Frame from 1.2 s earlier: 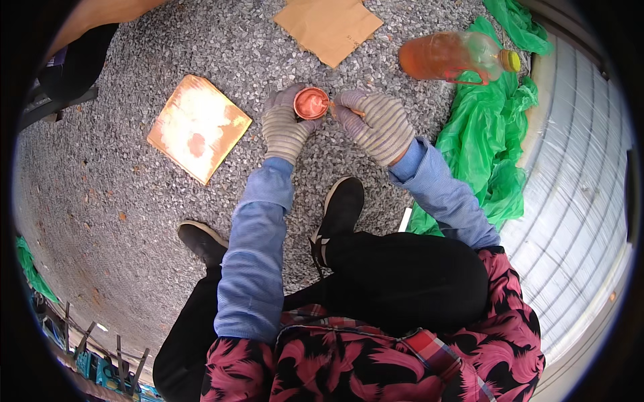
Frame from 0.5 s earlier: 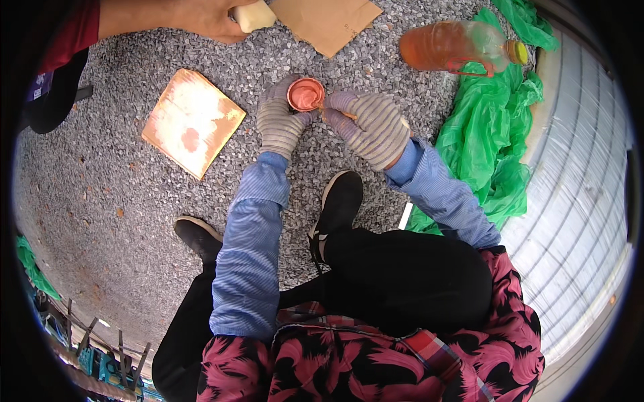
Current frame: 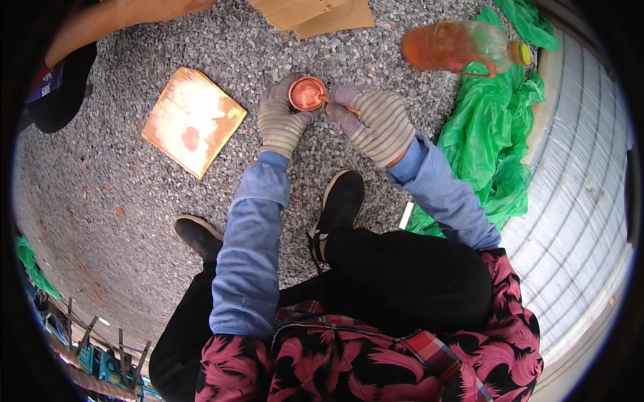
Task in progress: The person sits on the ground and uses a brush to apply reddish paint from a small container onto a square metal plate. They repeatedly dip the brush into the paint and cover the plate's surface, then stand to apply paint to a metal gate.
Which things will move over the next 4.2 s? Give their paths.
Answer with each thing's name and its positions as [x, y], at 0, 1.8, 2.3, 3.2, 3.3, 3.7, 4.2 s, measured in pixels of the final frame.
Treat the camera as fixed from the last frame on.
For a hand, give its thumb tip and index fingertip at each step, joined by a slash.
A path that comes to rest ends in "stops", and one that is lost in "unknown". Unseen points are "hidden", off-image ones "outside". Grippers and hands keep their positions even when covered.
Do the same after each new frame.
thin paint-stained stirring stick: [336, 105] [335, 104] [337, 102] [329, 112] [326, 111] stops
right hand: [332, 111]/[335, 99] [328, 109]/[330, 97] [329, 109]/[333, 97] [322, 119]/[326, 107] stops

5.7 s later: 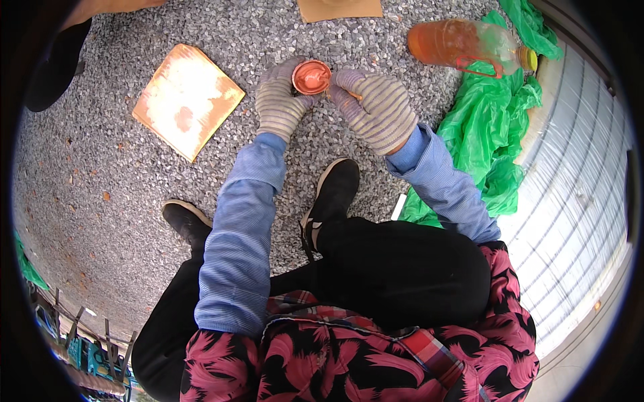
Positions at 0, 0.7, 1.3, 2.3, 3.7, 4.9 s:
thin paint-stained stirring stick: [339, 88] [325, 95] [338, 86] stops
right hand: [331, 93]/[337, 84] [321, 102]/[324, 88] [326, 91]/[330, 80] [331, 93]/[334, 80] [326, 91]/[330, 78] [331, 95]/[338, 83]

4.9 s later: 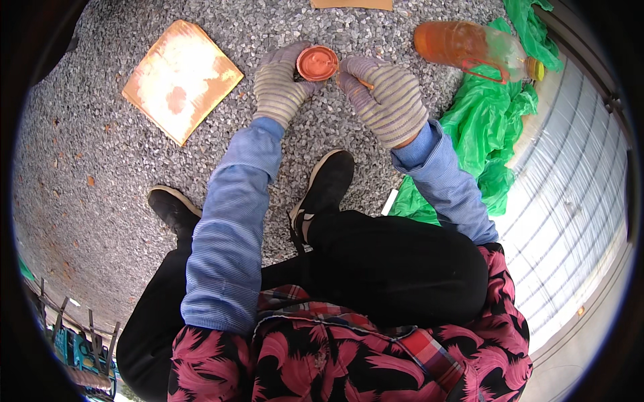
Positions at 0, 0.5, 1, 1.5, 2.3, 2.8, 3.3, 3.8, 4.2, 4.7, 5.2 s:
thin paint-stained stirring stick: [349, 76] [352, 73] [353, 73] [355, 64] [343, 87] [335, 90] [334, 88] [345, 82] [356, 69] [356, 70] [353, 74]
right hand: [338, 83]/[345, 72] [341, 79]/[345, 69] [339, 80]/[344, 66] [340, 71]/[344, 60] [333, 91]/[336, 76] [328, 93]/[330, 79] [326, 92]/[329, 77] [334, 89]/[338, 76] [340, 76]/[345, 64] [342, 77]/[347, 63] [341, 77]/[347, 69]

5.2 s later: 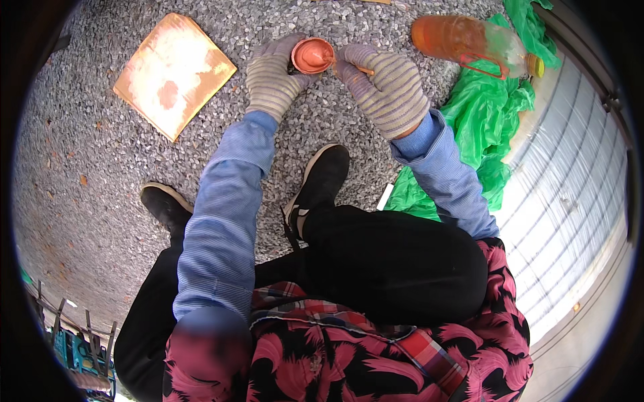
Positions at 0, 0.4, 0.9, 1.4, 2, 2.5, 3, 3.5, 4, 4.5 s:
thin paint-stained stirring stick: [349, 66] [350, 56] [361, 59] [361, 59] [361, 59] [356, 59] [380, 67] [381, 72] [279, 95] [278, 91]
square paint-covered cardboard plate: [174, 75] [174, 75] [174, 75] [173, 74] [207, 92] [216, 94] [224, 89] [226, 86] [215, 93] [208, 87]
left hand: [315, 74]/[299, 38] [302, 76]/[290, 40] [165, 109]/[133, 113] [166, 96]/[144, 91] [166, 108]/[168, 98] [188, 112]/[181, 91] [189, 107]/[188, 92] [190, 104]/[191, 92] [175, 116]/[181, 102] [170, 116]/[175, 103]
right hand: [337, 69]/[343, 61] [341, 67]/[356, 42] [366, 128]/[387, 91] [222, 124]/[219, 97] [350, 113]/[377, 82] [375, 64]/[371, 52] [420, 73]/[409, 67] [444, 82]/[431, 81] [329, 96]/[319, 88] [332, 99]/[320, 93]

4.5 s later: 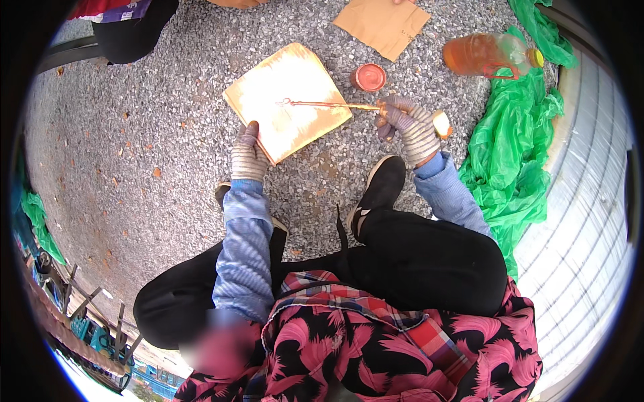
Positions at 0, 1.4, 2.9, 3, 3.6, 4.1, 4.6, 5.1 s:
small can of reddish paint: [369, 77] [369, 77] [356, 83] [354, 83] [368, 82] [417, 52] [409, 36] [400, 32]
thin paint-stained stirring stick: [345, 106] [336, 98] hidden hidden hidden hidden [276, 106] [276, 106]
square paint-covered cardboard plate: [288, 103] [270, 102] [289, 105] [288, 104] stops
left hand: [253, 125]/[256, 116] [239, 129]/[241, 123] [250, 138]/[250, 125] stops
right hand: [386, 111]/[377, 108] [376, 107]/[370, 111] [345, 101]/[369, 68] [343, 102]/[367, 68] [354, 97]/[375, 70] [398, 62]/[417, 44] [396, 50]/[415, 30] [398, 49]/[412, 27]

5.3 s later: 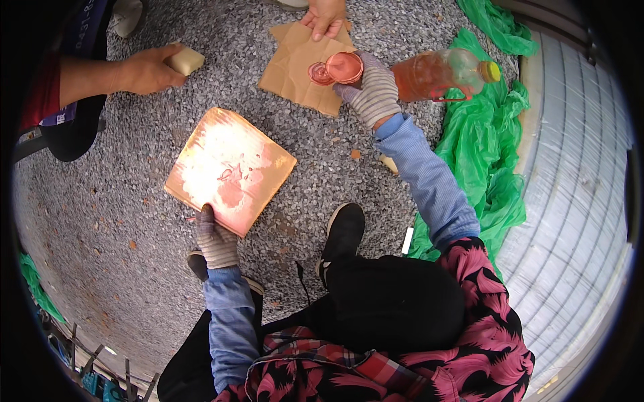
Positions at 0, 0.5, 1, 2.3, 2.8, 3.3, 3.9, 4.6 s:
small can of reddish paint: [344, 68] [369, 63] [369, 73] [329, 129] stops
thin paint-stained stirring stick: [202, 212] [202, 212] [202, 212] hidden hidden hidden hidden [291, 200]
square paint-covered cardboard plate: [230, 171] [240, 160] [248, 158] [224, 165] [227, 162] [230, 160] [242, 157] [223, 160]
left hand: [205, 208]/[207, 194] [213, 197]/[215, 184] [221, 192]/[221, 179] [201, 202]/[200, 190] [203, 198]/[202, 185] [206, 197]/[206, 184] [218, 197]/[216, 182] [198, 210]/[204, 187]
right hand: [339, 89]/[350, 59] [344, 85]/[368, 51] [343, 98]/[374, 54] [313, 147]/[329, 113] [312, 144]/[331, 110] [322, 150]/[345, 112] [279, 216]/[268, 190] [261, 206]/[249, 189]

